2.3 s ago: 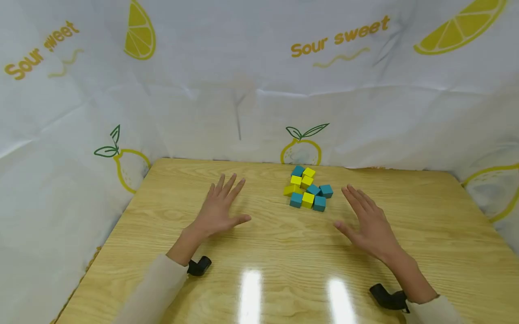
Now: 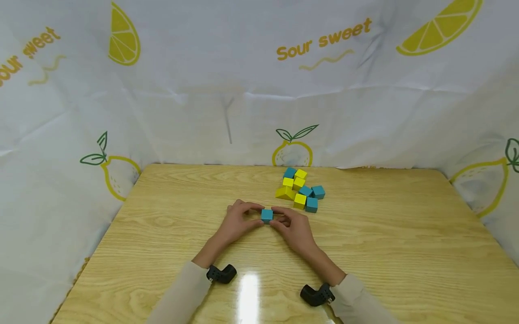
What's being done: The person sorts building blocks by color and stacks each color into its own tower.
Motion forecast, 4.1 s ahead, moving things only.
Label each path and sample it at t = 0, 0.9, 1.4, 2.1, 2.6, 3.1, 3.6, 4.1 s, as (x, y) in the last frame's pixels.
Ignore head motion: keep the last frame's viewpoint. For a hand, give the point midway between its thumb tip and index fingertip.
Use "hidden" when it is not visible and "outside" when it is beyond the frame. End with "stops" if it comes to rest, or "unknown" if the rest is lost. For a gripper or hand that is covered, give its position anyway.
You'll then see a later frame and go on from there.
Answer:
blue cube block: (267, 216) (240, 218) stops
left hand: (271, 216) (243, 219) stops
right hand: (277, 217) (249, 218) (265, 213) (327, 204) (324, 205) (321, 206) (324, 205) (326, 202)

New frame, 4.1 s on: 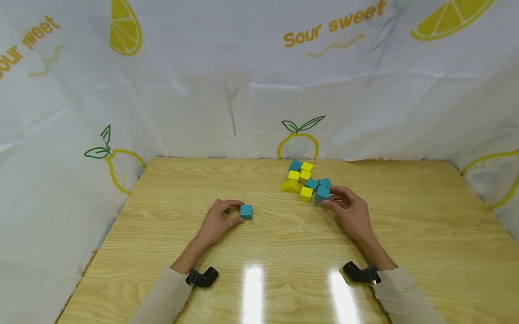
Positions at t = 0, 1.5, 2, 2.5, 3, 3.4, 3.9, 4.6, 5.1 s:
blue cube block: (323, 193) (270, 206) (260, 209) stops
right hand: (334, 196) (280, 208) (270, 210) (267, 214) (267, 215) (267, 214) (266, 213) (265, 212) (265, 208)

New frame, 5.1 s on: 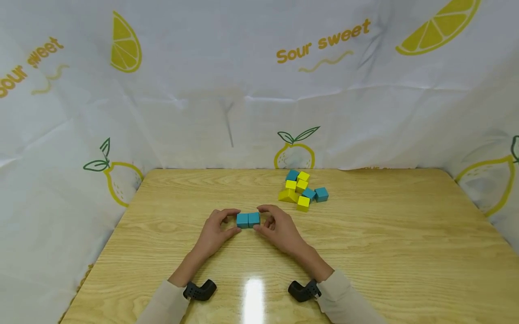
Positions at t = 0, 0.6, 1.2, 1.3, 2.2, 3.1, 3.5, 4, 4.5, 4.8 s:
blue cube block: (321, 194) (321, 194) (321, 194) (321, 194) (322, 194) (321, 197) (321, 197) (323, 193) (315, 190) (306, 192)
right hand: (262, 218) (302, 194) (332, 187) (334, 187) (331, 194) (330, 198) (330, 198) (331, 194) (325, 191) (316, 193)

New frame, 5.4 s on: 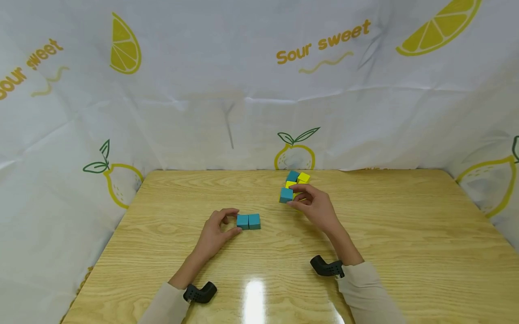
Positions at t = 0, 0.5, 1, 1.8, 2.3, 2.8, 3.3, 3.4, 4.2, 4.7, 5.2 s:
blue cube block: (286, 195) (272, 197) (253, 200) (243, 213) (242, 216) stops
right hand: (296, 196) (281, 199) (262, 201) (251, 213) (249, 217) (249, 217) stops

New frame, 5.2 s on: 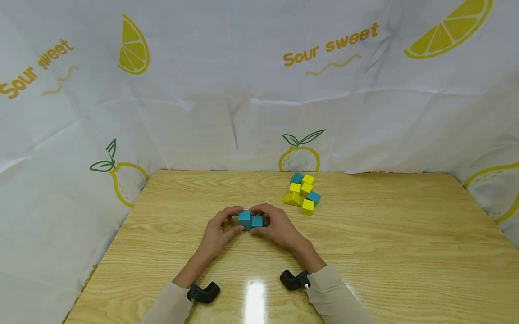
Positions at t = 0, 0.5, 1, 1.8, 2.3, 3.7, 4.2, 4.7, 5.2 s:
blue cube block: (314, 197) (314, 197) (314, 197) (314, 197) (316, 196) (316, 193) (307, 191) (293, 196) (283, 200)
right hand: (256, 221) (274, 205) (312, 192) (323, 195) (326, 194) (325, 193) (316, 192) (302, 197) (292, 202)

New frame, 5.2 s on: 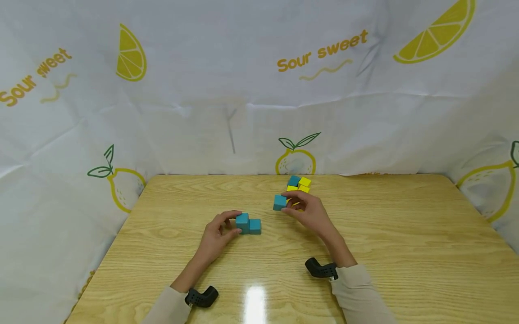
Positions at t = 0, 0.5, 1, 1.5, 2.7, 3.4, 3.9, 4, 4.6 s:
blue cube block: (280, 202) (269, 210) (258, 218) (255, 220) stops
right hand: (289, 204) (277, 211) (266, 219) (262, 222) (262, 221) (276, 202) (290, 184) (292, 182) (291, 179)

